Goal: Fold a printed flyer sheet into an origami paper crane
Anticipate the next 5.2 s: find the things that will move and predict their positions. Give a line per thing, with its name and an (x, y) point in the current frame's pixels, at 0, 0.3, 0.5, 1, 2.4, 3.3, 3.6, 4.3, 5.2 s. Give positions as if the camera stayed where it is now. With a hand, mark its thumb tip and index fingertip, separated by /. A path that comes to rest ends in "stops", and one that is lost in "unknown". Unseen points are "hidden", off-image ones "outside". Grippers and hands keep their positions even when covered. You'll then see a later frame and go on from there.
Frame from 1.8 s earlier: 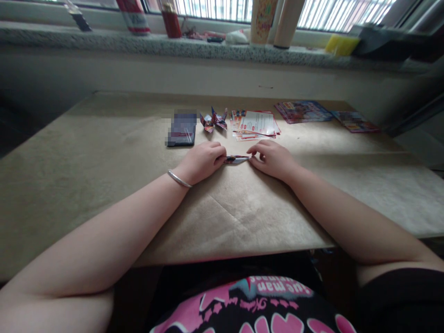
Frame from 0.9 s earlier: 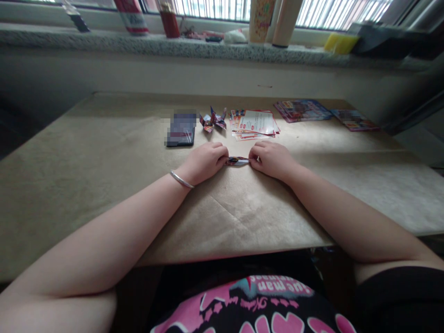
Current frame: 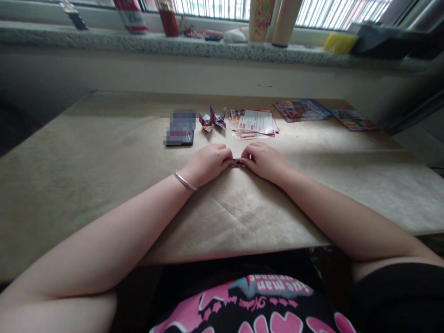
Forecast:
right hand: (241, 160)/(244, 161) (246, 158)/(248, 160) (246, 158)/(247, 160) (245, 154)/(242, 155) (241, 158)/(240, 159) (241, 160)/(240, 161) (242, 161)/(240, 163) (242, 162)/(241, 163) (255, 156)/(251, 158)

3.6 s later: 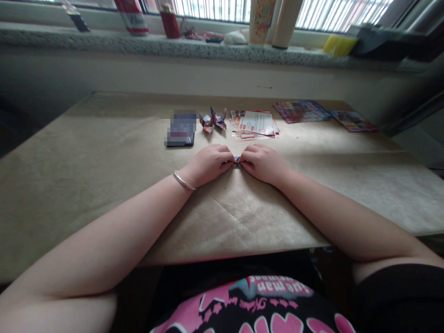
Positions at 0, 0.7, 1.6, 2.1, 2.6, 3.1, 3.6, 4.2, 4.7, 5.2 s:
partly folded printed flyer origami: (237, 162) (238, 160) (241, 160) (243, 160) (241, 162) (239, 171) (238, 171) (242, 171) (238, 171) (237, 171)
left hand: (232, 162)/(234, 165) (235, 166)/(234, 168) (233, 165)/(237, 166) (233, 165)/(240, 166) (234, 166)/(237, 167) (236, 169)/(241, 165) (234, 167)/(235, 166) (237, 171)/(233, 167) (235, 166)/(230, 166) (233, 165)/(230, 165)
right hand: (242, 162)/(241, 164) (242, 163)/(242, 164) (255, 157)/(252, 159) (257, 154)/(254, 155) (250, 160)/(245, 160) (243, 163)/(239, 160) (243, 166)/(244, 166) stops

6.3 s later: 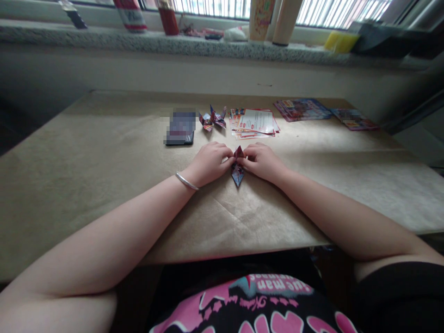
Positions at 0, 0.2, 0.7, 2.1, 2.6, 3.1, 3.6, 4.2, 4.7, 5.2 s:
left hand: (234, 159)/(230, 163) (235, 158)/(229, 164) (233, 159)/(231, 151) (237, 160)/(237, 156) (236, 159)/(239, 152) (237, 163)/(236, 160) (235, 161)/(233, 162) (237, 158)/(229, 163) (239, 159)/(235, 156) (240, 161)/(237, 158)
right hand: (237, 159)/(242, 164) (239, 155)/(242, 160) (238, 156)/(241, 158) (240, 160)/(241, 158) (241, 161)/(241, 154) (242, 162)/(243, 163) (242, 163)/(243, 165) (242, 158)/(247, 162) (242, 158)/(246, 162) (244, 158)/(246, 158)

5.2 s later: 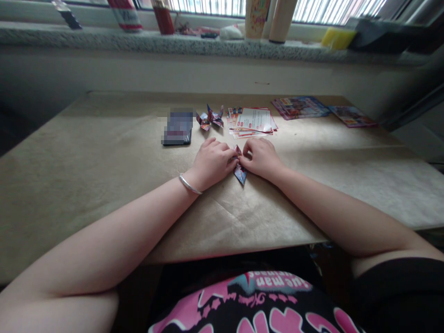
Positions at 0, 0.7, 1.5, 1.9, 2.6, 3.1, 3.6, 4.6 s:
partly folded printed flyer origami: (240, 167) (240, 167) (239, 168) (240, 165) (237, 161) (236, 159) (238, 156) (240, 161)
left hand: (237, 160)/(234, 157) (236, 159)/(235, 160) (237, 160)/(240, 150) (237, 161)/(232, 154) (236, 159)/(233, 153) (232, 155)/(231, 156) stops

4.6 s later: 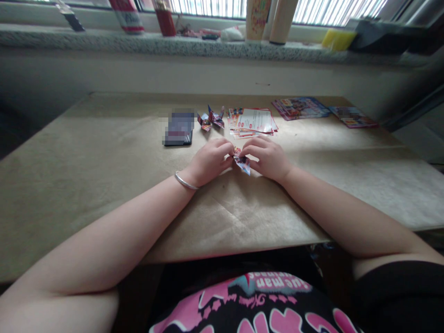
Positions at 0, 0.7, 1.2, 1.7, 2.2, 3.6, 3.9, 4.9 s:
partly folded printed flyer origami: (241, 161) (238, 168) (236, 166) (238, 160) (239, 160) (236, 153) (236, 154) (236, 156)
left hand: (231, 157)/(233, 158) (228, 166)/(231, 165) (230, 166)/(231, 167) (235, 165)/(231, 165) (235, 163)/(232, 164) (234, 159)/(229, 162) (234, 159)/(228, 161) (235, 160)/(234, 157)
right hand: (244, 159)/(239, 160) (243, 168)/(239, 168) (243, 168)/(240, 169) (243, 165)/(244, 166) (242, 166)/(243, 167) (239, 158)/(244, 162) stops

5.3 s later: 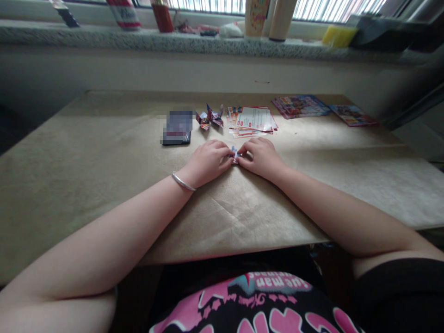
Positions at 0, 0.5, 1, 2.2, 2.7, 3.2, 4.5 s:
left hand: (234, 159)/(235, 157) (236, 159)/(233, 156) (236, 158)/(234, 152) (225, 157)/(226, 156) (227, 159)/(226, 157) (230, 159)/(228, 158) (231, 160)/(230, 161)

